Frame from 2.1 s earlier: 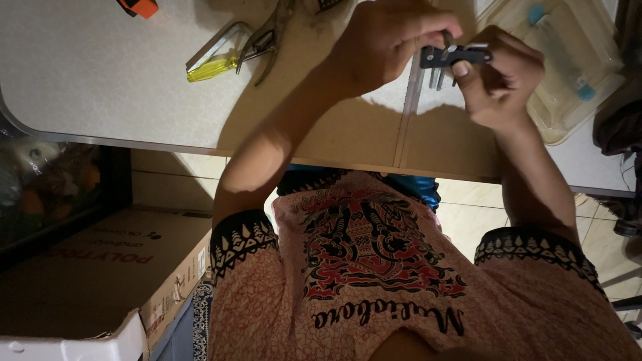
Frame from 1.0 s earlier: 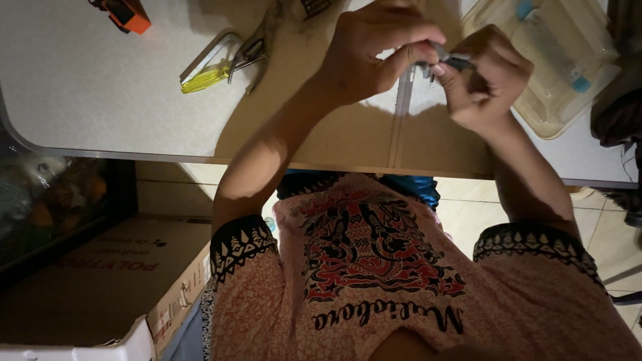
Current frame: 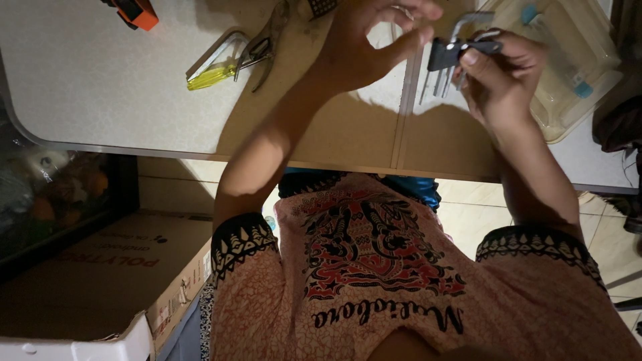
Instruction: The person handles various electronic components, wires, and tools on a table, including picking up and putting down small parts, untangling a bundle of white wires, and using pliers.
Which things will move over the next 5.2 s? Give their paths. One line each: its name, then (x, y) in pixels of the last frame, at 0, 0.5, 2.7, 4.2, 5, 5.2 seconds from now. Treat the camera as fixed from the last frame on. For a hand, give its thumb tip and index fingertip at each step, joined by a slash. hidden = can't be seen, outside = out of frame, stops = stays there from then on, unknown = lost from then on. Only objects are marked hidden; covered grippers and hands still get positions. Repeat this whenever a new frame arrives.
yellow-handled tool: (212, 76) (212, 76) (212, 76) hidden (274, 102) (279, 101)
left hand: (426, 28)/(432, 8) (438, 47)/(445, 15) outside unknown
right hand: (468, 55)/(465, 67) (465, 55)/(463, 61) outside (415, 50)/(418, 58) (418, 68)/(418, 73) (405, 77)/(401, 67)

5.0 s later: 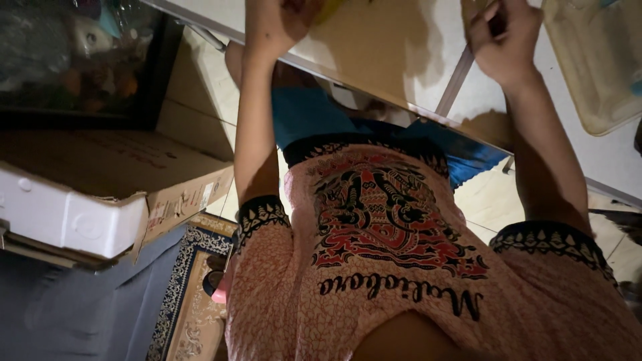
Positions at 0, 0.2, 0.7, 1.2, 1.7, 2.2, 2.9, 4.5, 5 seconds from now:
small orange and black device: hidden hidden hidden outside outside (388, 15) (401, 11) outside hidden
yellow-handled tool: (326, 10) (334, 7) (365, 36) stops
left hand: (317, 4)/(306, 9) (339, 17)/(311, 35) (332, 4)/(314, 23) outside (369, 12)/outside (379, 45)/outside (361, 30)/outside outside outside
right hand: (488, 20)/(489, 23) (472, 26)/(472, 12) (464, 36)/(464, 11) (461, 37)/(465, 18) (413, 39)/(417, 17) (392, 31)/(406, 2) (406, 32)/(414, 4) (458, 14)/outside unknown

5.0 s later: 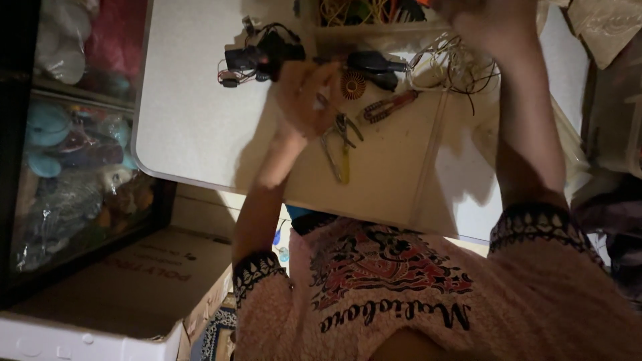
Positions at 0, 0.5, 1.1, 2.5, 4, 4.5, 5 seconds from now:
left hand: (335, 73)/(332, 63) (330, 95)/(327, 95) (319, 95)/(317, 96) (404, 103)/(406, 103) (284, 2)/(282, 18) unknown

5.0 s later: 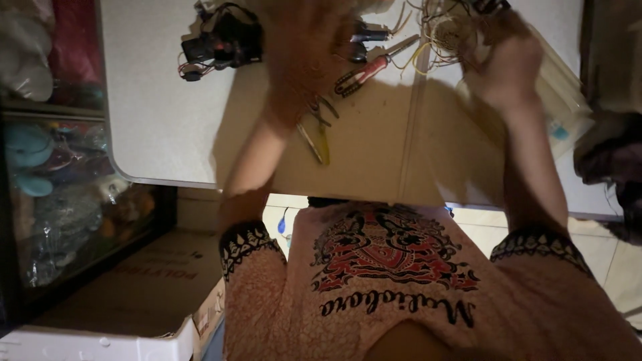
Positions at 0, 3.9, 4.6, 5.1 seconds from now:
bundle of white wires: (444, 35) (397, 44) (424, 30) (430, 46)
left hand: (361, 28)/(353, 20) (346, 22)/(364, 41) outside/(285, 20) (359, 10)/(347, 10)

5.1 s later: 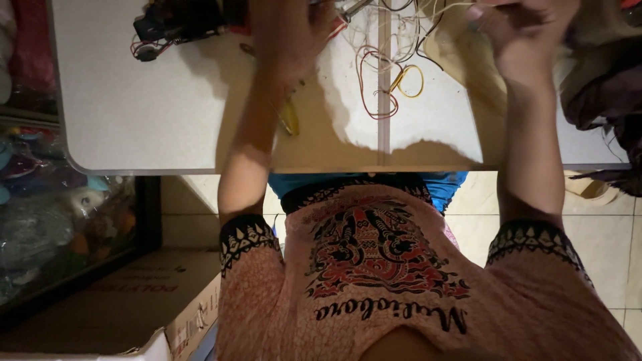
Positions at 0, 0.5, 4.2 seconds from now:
bundle of white wires: (406, 25) (399, 30) (451, 4)
left hand: outside (381, 40)/(378, 38) outside/(348, 9)
right hand: (482, 14)/(485, 11) outside unknown

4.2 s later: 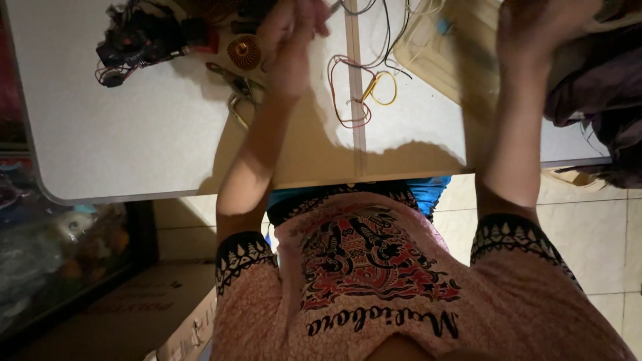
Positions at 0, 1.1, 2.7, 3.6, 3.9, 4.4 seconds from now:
bundle of white wires: (421, 8) outside (431, 32) (478, 32) (476, 21) (480, 19)
left hand: (304, 9)/(318, 18) (273, 18)/(288, 29) (354, 30)/(351, 25) outside/(218, 18) outside/(193, 21) (263, 21)/(253, 19)

